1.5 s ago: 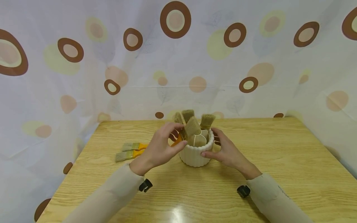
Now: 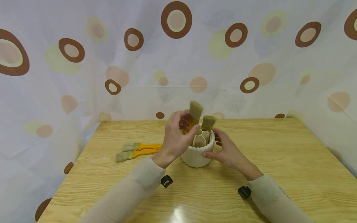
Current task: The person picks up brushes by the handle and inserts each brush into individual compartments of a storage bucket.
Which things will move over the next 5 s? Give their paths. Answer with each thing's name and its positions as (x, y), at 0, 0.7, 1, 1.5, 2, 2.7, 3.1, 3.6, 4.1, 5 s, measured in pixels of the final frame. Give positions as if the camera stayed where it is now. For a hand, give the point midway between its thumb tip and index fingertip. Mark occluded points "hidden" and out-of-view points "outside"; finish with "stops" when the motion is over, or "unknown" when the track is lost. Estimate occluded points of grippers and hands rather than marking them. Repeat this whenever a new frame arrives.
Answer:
orange-handled paintbrush: (193, 121) (193, 129) (191, 131) (188, 133) stops
left hand: (199, 120) (198, 129) (196, 131) (194, 134) (193, 136) (185, 142) (178, 144) (168, 146) (162, 148) (152, 151)

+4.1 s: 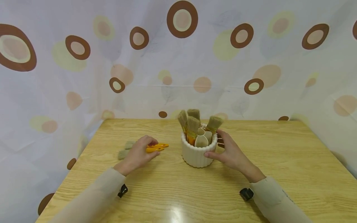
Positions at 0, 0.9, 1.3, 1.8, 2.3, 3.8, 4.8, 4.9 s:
orange-handled paintbrush: (126, 154) (143, 151) (143, 151) (144, 152) (147, 154) (145, 163) (147, 168) (149, 169)
left hand: (164, 147) (154, 150) (152, 151) (151, 150) (152, 152) (154, 160) (154, 162) (155, 163)

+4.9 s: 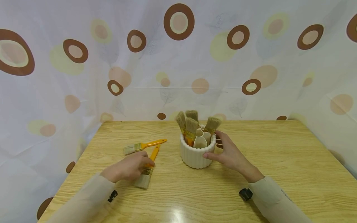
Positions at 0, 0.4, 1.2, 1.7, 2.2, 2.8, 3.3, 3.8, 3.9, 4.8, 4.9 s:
orange-handled paintbrush: (147, 170) (154, 171) (159, 172) (160, 173) (161, 173) (161, 174) (162, 175) (162, 173) (162, 170) (171, 149) (172, 146)
left hand: (154, 164) (159, 168) (163, 170) (165, 171) (168, 171) (169, 172) (168, 172) (168, 170) (168, 168) (177, 148) (179, 146)

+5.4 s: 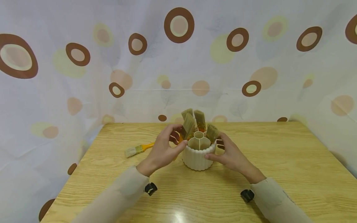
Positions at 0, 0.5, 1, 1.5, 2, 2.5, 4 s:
orange-handled paintbrush: (183, 134) (189, 121) (191, 117) (190, 123) (192, 130) (192, 135) (195, 139)
left hand: (190, 134) (195, 121) (197, 117) (196, 122) (197, 129) (197, 135) (196, 140)

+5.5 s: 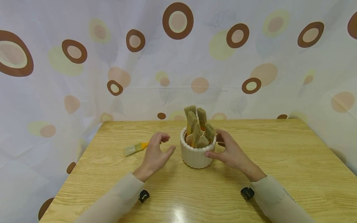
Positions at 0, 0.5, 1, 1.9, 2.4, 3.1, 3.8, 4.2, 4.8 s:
left hand: (177, 141) (171, 141) (167, 141) (161, 142) (155, 144) (148, 146) stops

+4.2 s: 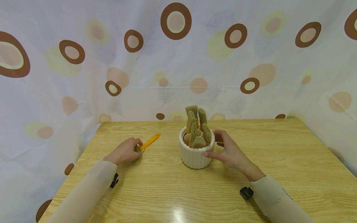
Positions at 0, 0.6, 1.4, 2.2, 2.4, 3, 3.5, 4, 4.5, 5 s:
orange-handled paintbrush: (141, 149) (142, 152) (145, 150) (147, 153) stops
left hand: (148, 148) (148, 145) (151, 148) (153, 151) stops

